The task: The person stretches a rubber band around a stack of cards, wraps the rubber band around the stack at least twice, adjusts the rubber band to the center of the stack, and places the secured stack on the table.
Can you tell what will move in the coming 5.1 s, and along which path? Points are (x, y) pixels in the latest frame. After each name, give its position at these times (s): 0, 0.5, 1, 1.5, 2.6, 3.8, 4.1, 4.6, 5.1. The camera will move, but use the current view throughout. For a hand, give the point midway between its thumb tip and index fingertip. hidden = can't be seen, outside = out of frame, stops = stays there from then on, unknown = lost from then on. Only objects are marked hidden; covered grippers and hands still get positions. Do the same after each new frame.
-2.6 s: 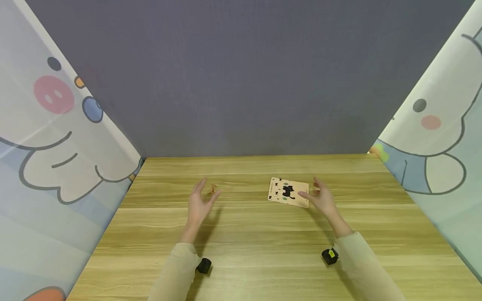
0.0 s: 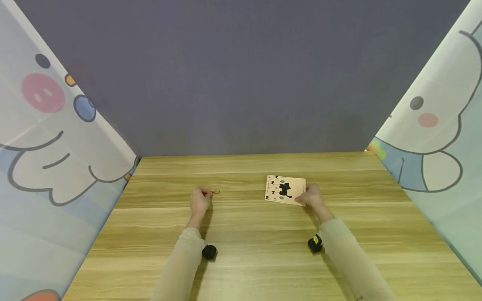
stack of cream cards with black cat print: (285, 190) (285, 189) (285, 190) (284, 187) (274, 186) stops
red rubber band: (215, 191) (216, 198) (219, 205) (222, 203) (228, 191) (233, 189) (231, 188) (229, 188) (234, 195)
left hand: (207, 197) (208, 196) (212, 205) (217, 199) (227, 196) (230, 195) (228, 190) (231, 190) (235, 195)
right hand: (300, 200) (304, 194) (305, 193) (305, 189) (295, 189) stops

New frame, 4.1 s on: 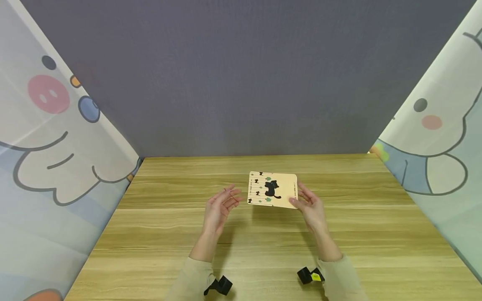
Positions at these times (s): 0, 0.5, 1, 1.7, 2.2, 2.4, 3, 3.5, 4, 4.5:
stack of cream cards with black cat print: (273, 190) (273, 189) (272, 189) (271, 187) (268, 191) (267, 193) (265, 197) (262, 204) stops
red rubber band: (233, 189) (231, 189) (236, 196) (242, 198) (246, 197) (246, 197) (247, 199) (244, 198) stops
left hand: (230, 191) (233, 191) (237, 196) (244, 198) (245, 195) (246, 194) (247, 191) (244, 179) (244, 166) (246, 161)
right hand: (296, 194) (296, 193) (297, 194) (294, 192) (291, 195) (290, 197) (288, 201) (284, 205) stops

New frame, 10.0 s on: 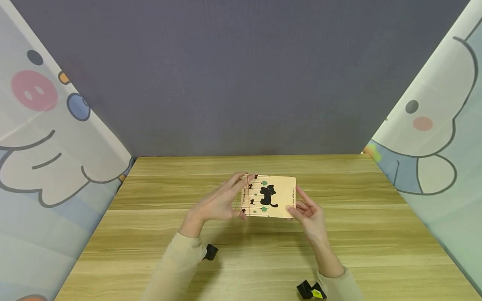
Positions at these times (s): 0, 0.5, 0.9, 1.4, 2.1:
stack of cream cards with black cat print: (269, 196) (269, 195) (272, 192) (278, 185) (267, 180)
red rubber band: (247, 195) (248, 194) (250, 190) (259, 181) (248, 177)
left hand: (251, 200) (249, 204) (252, 201) (252, 199) (240, 202)
right hand: (294, 199) (298, 200) (301, 200) (305, 193) (294, 186)

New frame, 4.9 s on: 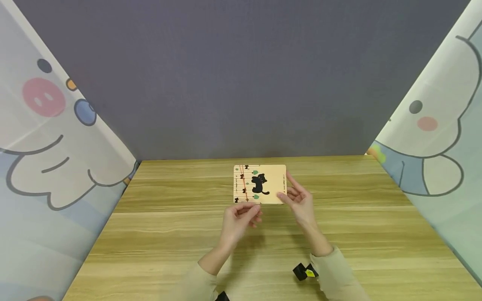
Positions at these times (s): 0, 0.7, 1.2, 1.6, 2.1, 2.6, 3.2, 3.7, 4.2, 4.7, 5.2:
red rubber band: (244, 183) (244, 186) (243, 188) (241, 193) (241, 190) (242, 192) (242, 189) (244, 188) (245, 190) (244, 190) (245, 186)
left hand: (258, 210) (236, 177) (237, 173) (242, 177) (240, 176) (247, 179) (242, 176) (245, 173) (248, 176) (250, 175) (243, 166)
right hand: (285, 187) (283, 187) (282, 189) (277, 190) (278, 189) (276, 191) (276, 189) stops

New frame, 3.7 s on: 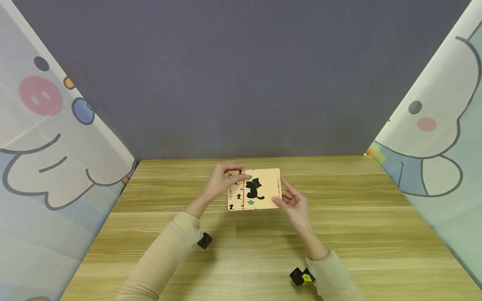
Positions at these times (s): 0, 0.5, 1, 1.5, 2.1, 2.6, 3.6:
stack of cream cards with black cat print: (255, 189) (255, 191) (253, 190) (255, 187) (258, 175) (258, 168) (252, 172)
red rubber band: (244, 190) (246, 192) (244, 191) (246, 188) (249, 175) (248, 169) (244, 172)
left hand: (245, 174) (248, 178) (250, 176) (244, 167) (238, 182) (243, 197) (247, 194)
right hand: (278, 191) (277, 192) (276, 191) (277, 188) (281, 176) (283, 171) (274, 172)

